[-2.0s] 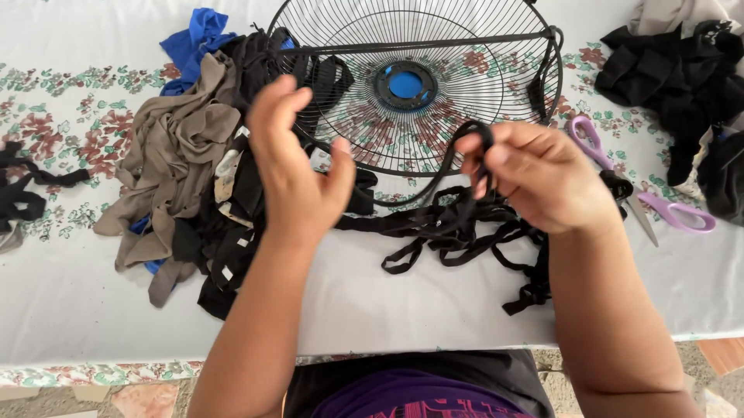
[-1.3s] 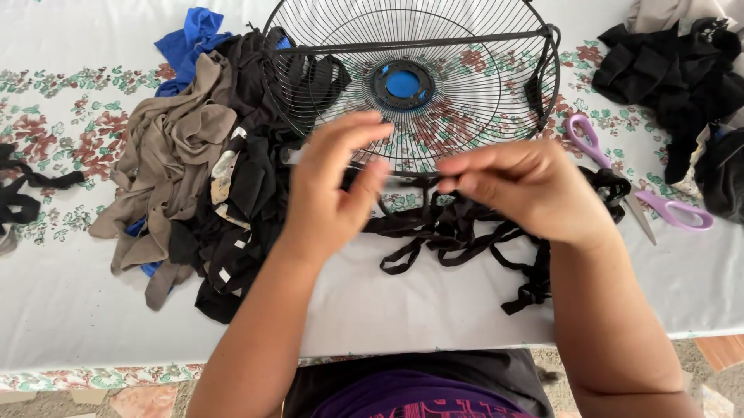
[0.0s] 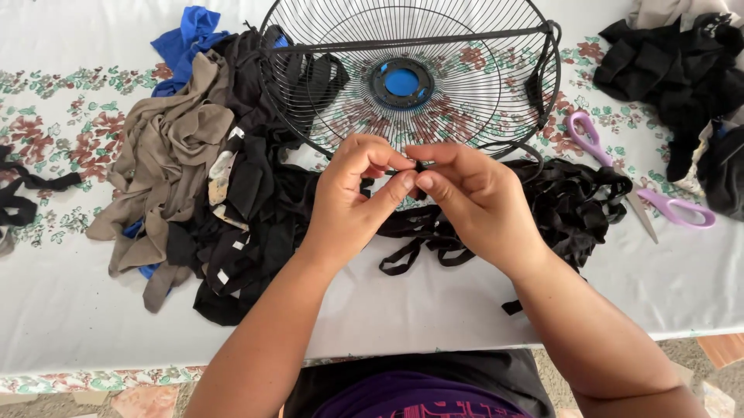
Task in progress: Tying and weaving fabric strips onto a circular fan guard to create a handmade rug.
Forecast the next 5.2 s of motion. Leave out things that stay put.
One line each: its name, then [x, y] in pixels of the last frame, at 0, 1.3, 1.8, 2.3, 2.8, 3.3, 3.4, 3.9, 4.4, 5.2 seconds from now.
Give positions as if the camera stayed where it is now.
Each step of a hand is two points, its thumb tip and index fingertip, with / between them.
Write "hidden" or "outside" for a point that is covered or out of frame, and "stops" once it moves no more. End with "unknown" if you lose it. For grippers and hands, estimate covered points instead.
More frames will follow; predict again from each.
long black fabric strip: [418, 170] [461, 207] [481, 182] [501, 163] [436, 156] [419, 175] [417, 176] [437, 190] [442, 193] [425, 199]
left hand: [413, 178]/[402, 171] [388, 168]/[395, 186] [396, 180]/[404, 185] [409, 200]/[414, 183] [406, 195]/[415, 184] [411, 182]/[417, 185] [412, 182]/[416, 187] [447, 214]/[433, 211] [431, 238]/[418, 229] [419, 201]/[424, 207]
right hand: [424, 177]/[412, 157] [462, 174]/[453, 163] [493, 164]/[468, 142] [512, 148]/[508, 138] [422, 145]/[411, 130] [412, 165]/[402, 157] [414, 163]/[397, 152] [446, 186]/[425, 158] [453, 224]/[443, 207] [415, 282]/[400, 268]

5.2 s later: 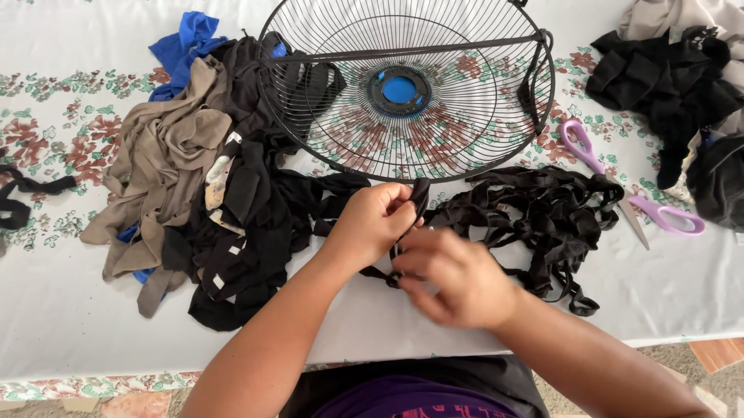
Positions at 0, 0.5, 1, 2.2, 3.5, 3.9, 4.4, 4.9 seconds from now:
long black fabric strip: [418, 203] [417, 195] [416, 209] [418, 212] [428, 200] [423, 200] [410, 172] [425, 179]
left hand: [413, 205]/[417, 210] [410, 213]/[397, 215] [403, 229]/[415, 201] [415, 229]/[398, 233] [443, 219]/[418, 221] [433, 223]/[411, 220] [403, 179]/[412, 172] [412, 205]/[424, 192]
right hand: [408, 284]/[394, 270] [437, 199]/[427, 208] [421, 250]/[436, 244] [434, 223]/[440, 209] [446, 225]/[454, 220] [442, 229]/[447, 218] [459, 184]/[461, 171] [444, 156]/[426, 144]

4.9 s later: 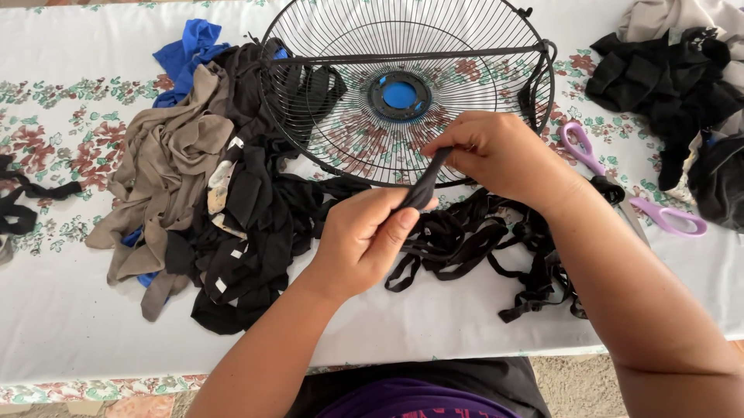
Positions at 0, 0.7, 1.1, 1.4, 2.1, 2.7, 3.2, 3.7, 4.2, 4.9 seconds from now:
long black fabric strip: [425, 181] [408, 185] [403, 155] [413, 153] [422, 151] [413, 159] [417, 163] [422, 213] [428, 193] [415, 195]
left hand: [412, 207]/[425, 194] [411, 199]/[417, 189] [395, 173]/[396, 154] [399, 185]/[405, 141] [412, 201]/[414, 136] [417, 205]/[392, 137] [418, 191]/[402, 137] [423, 190]/[407, 196] [432, 211]/[423, 192] [416, 193]/[404, 192]
right hand: [445, 158]/[427, 147] [424, 179]/[414, 172] [419, 179]/[423, 178] [418, 177]/[415, 174] [414, 189]/[426, 156] [425, 198]/[416, 217] [435, 196]/[435, 210] [443, 275]/[442, 266] [448, 209]/[444, 207] [432, 206]/[420, 199]

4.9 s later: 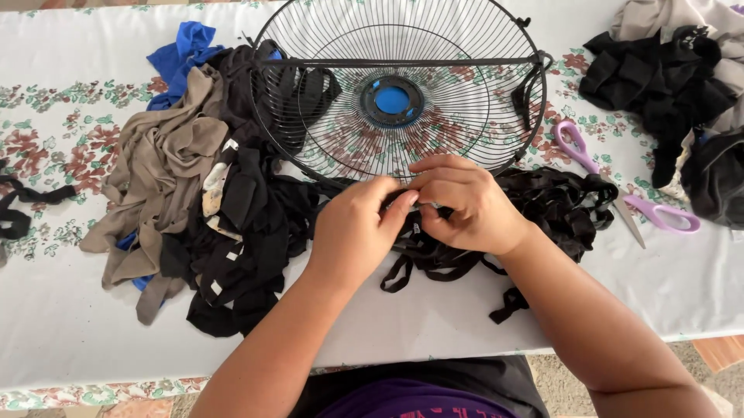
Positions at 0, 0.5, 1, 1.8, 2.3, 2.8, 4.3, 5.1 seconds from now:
long black fabric strip: [409, 197] [419, 192] [425, 205] [435, 206] [434, 192] [348, 146] [397, 147] [388, 141]
left hand: [410, 195]/[399, 195] [418, 206]/[422, 199] [417, 199]/[427, 169] [410, 201]/[402, 184] [388, 202]/[382, 212] [249, 148]/[283, 166] [409, 270]/[407, 290] [391, 272]/[377, 285]
right hand: [426, 208]/[414, 202] [434, 195]/[433, 168] [443, 214]/[446, 206] [486, 208]/[485, 211] [479, 193]/[498, 193] [531, 158]/[514, 147] [449, 188]/[438, 177] [453, 188]/[442, 179]

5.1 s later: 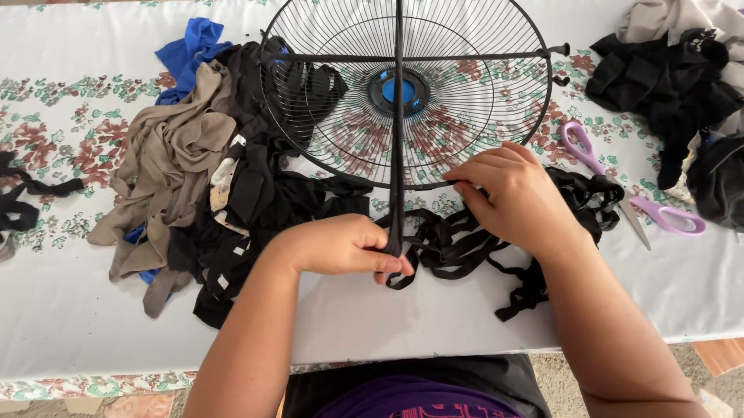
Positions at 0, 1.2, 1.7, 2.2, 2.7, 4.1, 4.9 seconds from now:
round black wire fan guard: [402, 79] [405, 78] [405, 78] [402, 67] [402, 59] stops
long black fabric strip: [398, 139] [415, 133] [413, 126] [414, 114] [423, 112] [404, 101] [400, 96]
lilac-handled scissors: [624, 196] [624, 196] [624, 196] [624, 196] [624, 196] [434, 173] [439, 146]
left hand: [398, 269]/[383, 282] [436, 261]/[419, 274] [420, 204]/[433, 208] [427, 214]/[411, 206] [439, 214]/[433, 204] [391, 169]/[424, 160] [363, 160]/[409, 140]
right hand: [461, 187]/[451, 177] [424, 219]/[446, 226] [443, 236]/[452, 239] [455, 151]/[422, 176] [563, 139]/[564, 129] [457, 178]/[448, 150] [479, 143]/[485, 132]

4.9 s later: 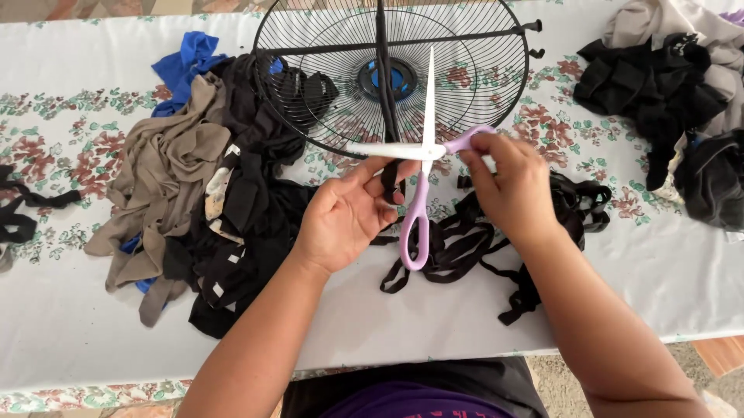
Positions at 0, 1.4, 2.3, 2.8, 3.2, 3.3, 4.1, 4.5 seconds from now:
long black fabric strip: [387, 107] [368, 116] [366, 118] [370, 118] [370, 119] [365, 119] [370, 114] [362, 114]
lilac-handled scissors: [429, 153] [451, 194] [442, 212] [433, 208] [437, 210] [445, 205] [438, 170] [447, 169]
left hand: [353, 170]/[398, 148] [371, 185]/[358, 125] [366, 190]/[360, 191] [368, 196]/[374, 183] [365, 195]/[374, 180] [364, 187]/[371, 175] [370, 178]/[371, 172] [362, 169]/[365, 168]
right hand: [466, 150]/[472, 139] [470, 230]/[470, 204] [471, 245]/[455, 228] [451, 246]/[463, 221] [463, 241]/[466, 214] [467, 233]/[473, 200] [450, 201]/[475, 170] [463, 203]/[479, 161]

